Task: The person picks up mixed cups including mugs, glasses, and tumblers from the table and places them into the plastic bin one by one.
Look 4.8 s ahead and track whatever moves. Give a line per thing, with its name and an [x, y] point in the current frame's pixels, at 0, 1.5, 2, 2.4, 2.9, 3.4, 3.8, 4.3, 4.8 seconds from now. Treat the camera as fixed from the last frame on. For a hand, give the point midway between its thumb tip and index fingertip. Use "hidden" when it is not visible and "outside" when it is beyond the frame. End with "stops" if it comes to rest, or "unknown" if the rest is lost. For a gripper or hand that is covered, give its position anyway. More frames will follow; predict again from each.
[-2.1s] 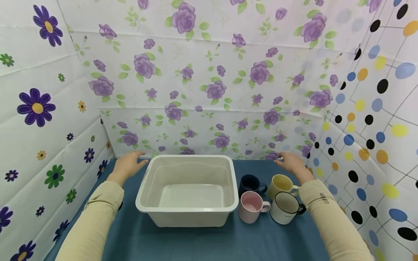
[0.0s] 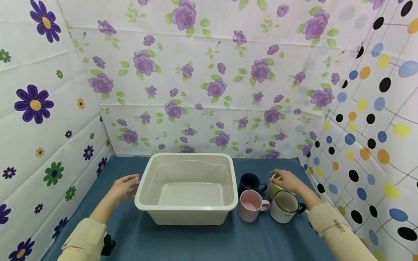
pink mug: [250, 206] [250, 206] [250, 206] [249, 207] [249, 207] [249, 207] [249, 207] [250, 201] [252, 189]
right hand: [265, 177] [242, 196] [240, 198] [240, 198] [240, 198] [240, 200] [239, 198] [239, 189] [241, 178]

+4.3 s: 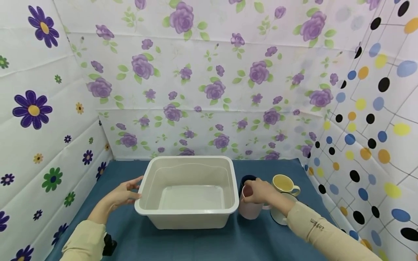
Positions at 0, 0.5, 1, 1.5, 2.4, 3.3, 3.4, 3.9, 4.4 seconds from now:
pink mug: [251, 203] [252, 192] [252, 181] [250, 171] [234, 164] [207, 170] [204, 171] [194, 174] [184, 177]
right hand: [240, 191] [241, 180] [240, 169] [239, 160] [222, 151] [194, 161] [191, 162] [182, 166] [173, 169]

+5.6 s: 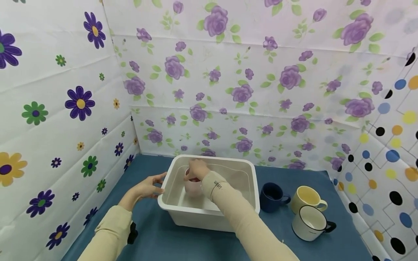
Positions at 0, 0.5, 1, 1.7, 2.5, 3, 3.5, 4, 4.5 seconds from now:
right hand: [187, 174] [187, 177] [183, 181] [186, 184] [185, 174] [187, 173] [193, 175] [196, 175] [202, 175]

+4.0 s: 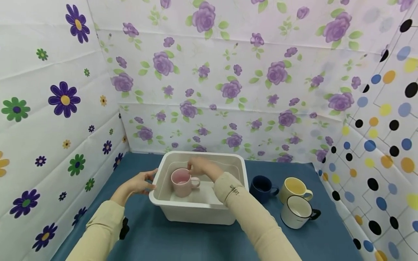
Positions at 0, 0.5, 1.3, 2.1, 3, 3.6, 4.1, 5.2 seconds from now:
right hand: [187, 170] [193, 170] [203, 176] [214, 183] [241, 184] [263, 184] [276, 186] [290, 201]

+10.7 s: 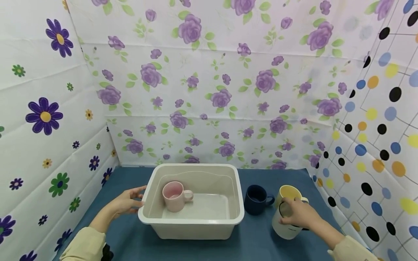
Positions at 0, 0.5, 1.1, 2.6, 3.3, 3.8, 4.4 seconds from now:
white mug with black rim and handle: [287, 221] [284, 214] [280, 205] [266, 174] [251, 171] [237, 172] [223, 181]
right hand: [276, 208] [272, 203] [268, 193] [252, 162] [236, 160] [223, 161] [208, 170]

